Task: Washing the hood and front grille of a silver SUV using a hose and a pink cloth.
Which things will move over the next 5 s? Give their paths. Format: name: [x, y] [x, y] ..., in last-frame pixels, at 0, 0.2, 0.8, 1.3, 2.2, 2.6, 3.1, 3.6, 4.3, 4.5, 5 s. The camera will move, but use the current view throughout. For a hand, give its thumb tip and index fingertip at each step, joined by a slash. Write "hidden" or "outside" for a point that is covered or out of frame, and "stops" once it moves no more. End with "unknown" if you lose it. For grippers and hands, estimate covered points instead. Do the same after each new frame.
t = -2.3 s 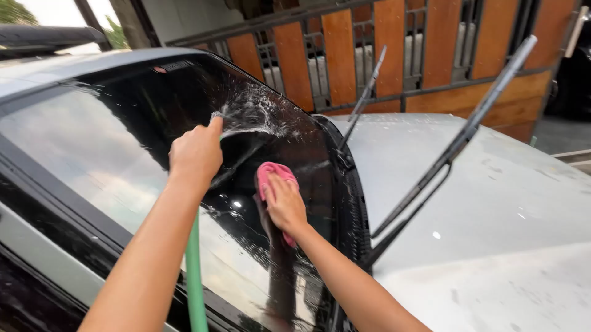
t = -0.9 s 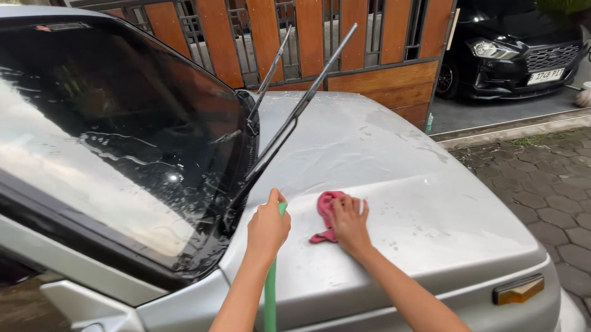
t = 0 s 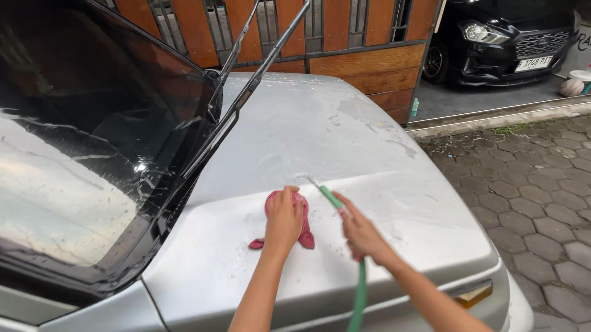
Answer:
pink cloth: [286, 214] [290, 217] [290, 217] [290, 217] [290, 217] [290, 217] [287, 204] [301, 206] [408, 244] [453, 271] [493, 324]
green garden hose: [361, 281] [417, 280] outside outside outside outside outside outside outside outside outside
left hand: [302, 203]/[296, 195] [300, 247]/[292, 219] [300, 258]/[296, 233] outside outside [490, 264]/[481, 250] [325, 227]/[316, 202] [338, 216]/[311, 211] [438, 241]/[417, 248] [470, 260]/[460, 260] outside/[525, 318]
right hand: [342, 211]/[336, 192] [389, 206]/[377, 185] [466, 290]/[453, 250] [571, 305]/[530, 257] outside outside [572, 185]/[542, 171] [543, 178]/[519, 167] outside outside outside

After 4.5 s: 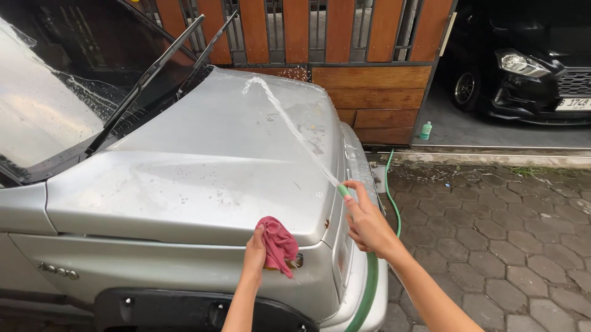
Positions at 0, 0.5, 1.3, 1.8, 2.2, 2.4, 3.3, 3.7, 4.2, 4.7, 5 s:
pink cloth: [278, 244] [254, 274] outside [357, 300] [353, 262] [342, 260] [342, 258] [357, 313] outside outside [371, 317]
green garden hose: [372, 272] [410, 300] [574, 316] [544, 307] [518, 304] [503, 306] [457, 280] [473, 292] outside [498, 331] [477, 302]
left hand: [260, 226]/[271, 231] [241, 272]/[250, 262] outside/[320, 331] [364, 301]/[357, 287] [371, 255]/[355, 251] [355, 248]/[341, 249] [345, 248]/[335, 242] [365, 300]/[354, 303] outside outside [376, 307]/[357, 297]
right hand: [347, 198]/[340, 188] [381, 212]/[371, 202] [560, 221]/[549, 212] [503, 228]/[488, 223] [463, 245]/[450, 243] [451, 250]/[440, 250] [411, 248]/[402, 249] [427, 256]/[418, 254] [434, 297]/[423, 293] [441, 290]/[431, 286] [430, 258]/[422, 256]

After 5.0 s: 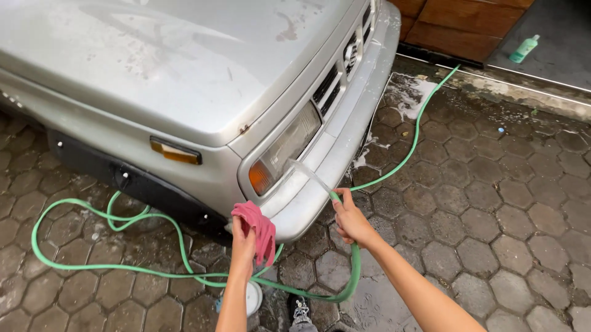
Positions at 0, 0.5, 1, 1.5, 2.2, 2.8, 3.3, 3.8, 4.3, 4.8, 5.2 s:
pink cloth: [258, 230] [232, 141] [276, 95] [272, 177] [309, 124] [319, 128] [271, 226] [289, 204] [333, 154] [345, 133] [336, 142]
green garden hose: [356, 264] [325, 209] [335, 196] [345, 203] [396, 159] [401, 157] [378, 198] [386, 202] [427, 154] [454, 123] [431, 130]
left hand: [254, 224]/[243, 207] [249, 156]/[227, 136] [288, 109]/[282, 93] [270, 190]/[280, 174] [311, 136]/[316, 120] [324, 140]/[326, 126] [275, 236]/[268, 226] [295, 212]/[292, 208] [346, 157]/[338, 152] [357, 135]/[350, 130] [347, 148]/[334, 140]
right hand: [334, 201]/[332, 195] [309, 150]/[305, 144] [331, 145]/[330, 141] [336, 155]/[335, 151] [381, 125]/[374, 124] [383, 127]/[376, 127] [349, 164]/[343, 162] [364, 164]/[357, 162] [410, 123]/[403, 123] [437, 91]/[432, 93] [405, 102]/[397, 101]

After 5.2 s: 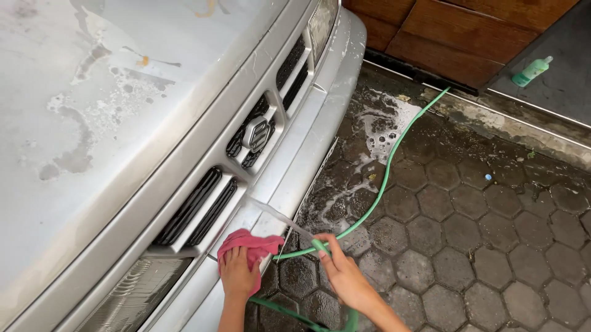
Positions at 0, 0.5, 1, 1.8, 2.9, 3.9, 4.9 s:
pink cloth: [247, 249] [242, 231] [237, 141] [201, 163] [119, 72] outside outside
green garden hose: [352, 320] [336, 278] [330, 237] [348, 164] [228, 120] [230, 119] [253, 66]
left hand: [261, 260]/[246, 243] [251, 240]/[245, 231] [242, 160]/[241, 134] [209, 174]/[195, 170] [119, 73]/[101, 76] outside outside
right hand: [320, 252]/[314, 239] [315, 213]/[309, 205] [320, 174]/[315, 169] [316, 122]/[305, 118] [140, 57]/[139, 51] [161, 35]/[166, 37] outside

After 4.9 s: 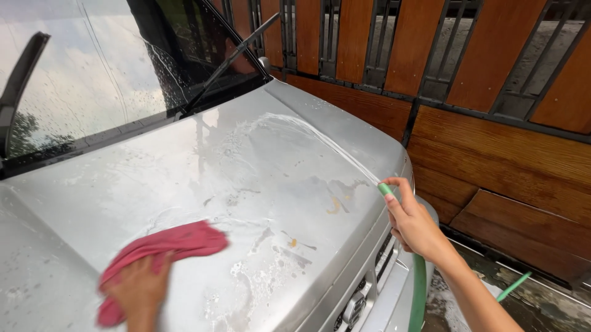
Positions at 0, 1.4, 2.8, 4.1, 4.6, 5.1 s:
pink cloth: [159, 255] [331, 248] [343, 234] [374, 164] [388, 229] [403, 255]
green garden hose: [419, 281] [557, 324] [545, 308] [502, 237] [525, 245] [494, 228]
left hand: [171, 254]/[147, 249] [342, 250]/[329, 239] [359, 241]/[340, 230] [381, 160]/[365, 155] [394, 238]/[389, 229] [408, 257]/[399, 254]
right hand: [384, 195]/[381, 187] [530, 239]/[519, 233] [501, 249]/[487, 246] [466, 206]/[457, 208] [486, 213]/[477, 213] [495, 227]/[485, 226]

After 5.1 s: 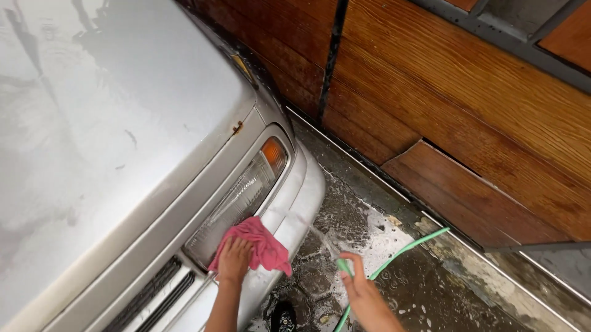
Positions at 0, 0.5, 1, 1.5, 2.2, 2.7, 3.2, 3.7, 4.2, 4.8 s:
pink cloth: [251, 244] [277, 237] [214, 319] [265, 268] [293, 216] [243, 172] [126, 97] [112, 86] [116, 65] [185, 62]
green garden hose: [345, 268] [338, 273] [305, 315] outside [337, 246] [336, 259] [312, 237] [273, 178] [256, 68] [313, 30]
left hand: [254, 251]/[250, 241] [279, 244]/[279, 228] [222, 326]/[215, 311] [281, 274]/[276, 267] [281, 214]/[288, 199] [241, 188]/[247, 171] [111, 94]/[86, 94] [89, 85]/[76, 73] [123, 38]/[87, 36] [201, 49]/[179, 45]
right hand: [343, 272]/[338, 257] [340, 276]/[338, 264] [306, 318]/[301, 307] [367, 284]/[362, 267] [334, 247]/[335, 235] [313, 195]/[310, 187] [263, 131]/[263, 135] [214, 79]/[220, 84] [253, 67]/[250, 69] [312, 30]/[304, 33]

